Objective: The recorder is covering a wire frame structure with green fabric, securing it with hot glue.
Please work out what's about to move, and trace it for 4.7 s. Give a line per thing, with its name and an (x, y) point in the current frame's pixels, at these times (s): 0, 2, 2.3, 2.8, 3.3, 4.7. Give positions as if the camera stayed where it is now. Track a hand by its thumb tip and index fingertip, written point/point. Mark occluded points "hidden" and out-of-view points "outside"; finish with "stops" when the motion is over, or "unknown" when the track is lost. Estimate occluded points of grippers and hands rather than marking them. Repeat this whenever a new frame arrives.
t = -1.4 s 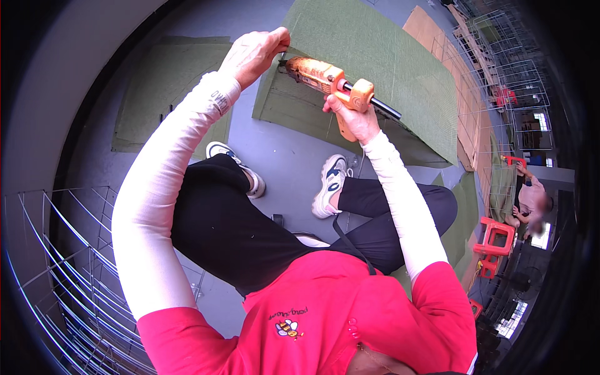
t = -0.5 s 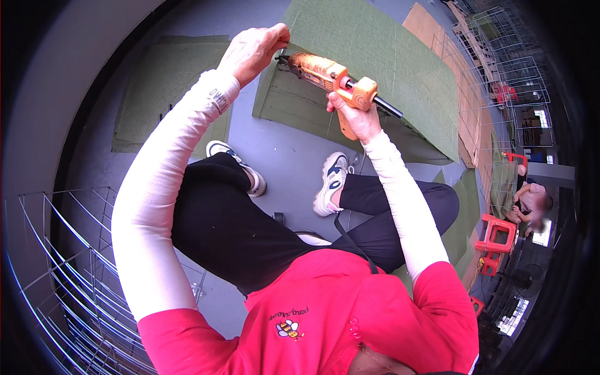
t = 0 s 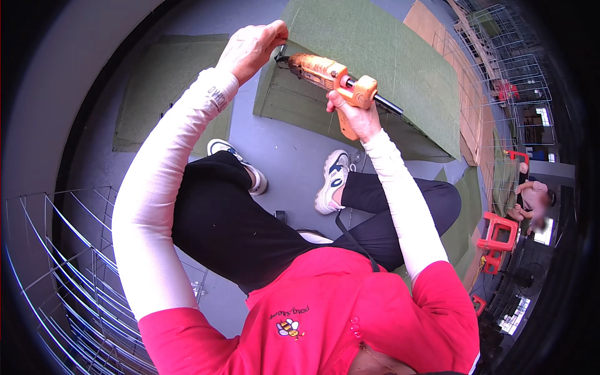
orange hot glue gun: (336, 78) (357, 90) (352, 88) (350, 87) (356, 91) (364, 95)
green fabric sheet: (375, 61) (384, 60) stops
right hand: (329, 97)/(330, 89) (350, 105)/(352, 97) (345, 102)/(347, 94) (344, 100)/(344, 97) (349, 104)/(350, 98) (357, 109)/(358, 102)

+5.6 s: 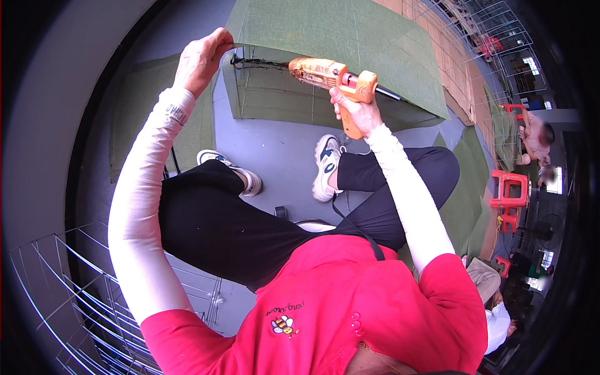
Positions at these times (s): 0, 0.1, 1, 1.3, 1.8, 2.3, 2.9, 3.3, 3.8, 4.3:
orange hot glue gun: (337, 77) (337, 77) (332, 78) (336, 78) (341, 81) (334, 82) (330, 79) (332, 80) (308, 75) (297, 75)
right hand: (331, 91)/(333, 86) (331, 91)/(333, 85) (329, 90)/(329, 84) (333, 92)/(333, 88) (337, 93)/(338, 91) (330, 93)/(331, 90) (326, 92)/(326, 91) (327, 92)/(327, 89) (303, 86)/(304, 85) (292, 88)/(294, 85)

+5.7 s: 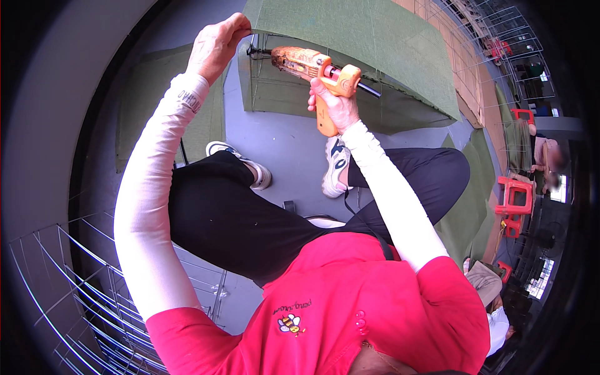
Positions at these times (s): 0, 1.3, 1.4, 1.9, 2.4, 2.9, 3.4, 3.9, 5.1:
orange hot glue gun: (321, 70) (332, 75) (331, 75) (329, 72) (333, 78) (335, 84) (343, 89) (354, 95) (357, 100)
right hand: (313, 81)/(313, 80) (325, 85)/(324, 87) (324, 85)/(323, 87) (322, 83)/(323, 81) (322, 89)/(324, 87) (321, 96)/(326, 93) (329, 100)/(333, 98) (339, 106)/(343, 104) (346, 110)/(346, 108)

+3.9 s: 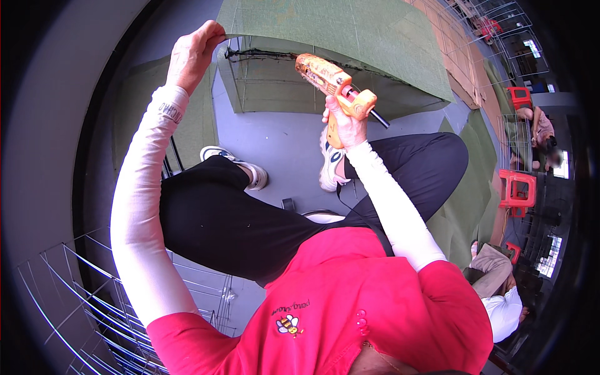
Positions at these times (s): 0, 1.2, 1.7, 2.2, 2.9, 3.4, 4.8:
orange hot glue gun: (340, 86) (344, 91) (340, 90) (346, 93) (347, 90) (351, 92) (354, 90)
right hand: (326, 98)/(331, 96) (334, 102)/(335, 100) (331, 100)/(331, 97) (337, 103)/(335, 102) (345, 98)/(338, 98) (350, 99)/(341, 101) (357, 97)/(343, 98)

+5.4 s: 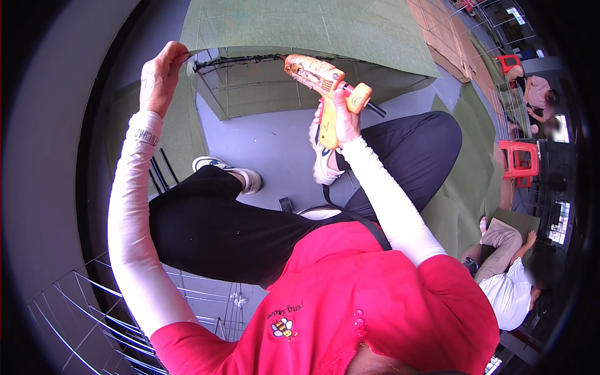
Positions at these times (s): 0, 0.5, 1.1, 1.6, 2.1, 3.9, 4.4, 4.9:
orange hot glue gun: (333, 82) (336, 84) (335, 83) (341, 87) (345, 87) (322, 84) (329, 86) (357, 97)
green fabric sheet: (307, 22) (309, 21) (309, 22) (309, 22) hidden hidden (318, 21) (320, 20)
right hand: (342, 89)/(324, 97) (342, 91)/(328, 93) (345, 89)/(325, 86) (350, 91)/(334, 92) (351, 92)/(336, 93) (329, 86)/(312, 89) (335, 90)/(320, 93) (358, 103)/(350, 104)

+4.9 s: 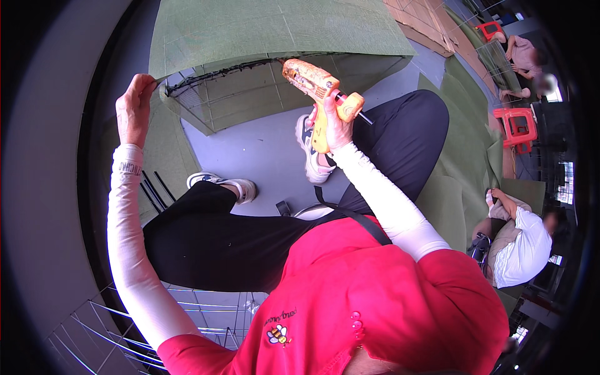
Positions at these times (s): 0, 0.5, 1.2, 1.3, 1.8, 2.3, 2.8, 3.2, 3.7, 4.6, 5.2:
orange hot glue gun: (326, 91) (329, 94) (327, 93) (332, 93) (333, 94) (338, 92) (341, 93) stops
right hand: (327, 97)/(321, 99) (329, 98)/(324, 101) (324, 100)/(322, 102) (328, 98)/(327, 101) (327, 100)/(326, 103) (334, 96)/(333, 100) (337, 96)/(334, 100) (339, 96)/(337, 97) (337, 94)/(333, 95) (343, 95)/(339, 96) (340, 95)/(340, 94)

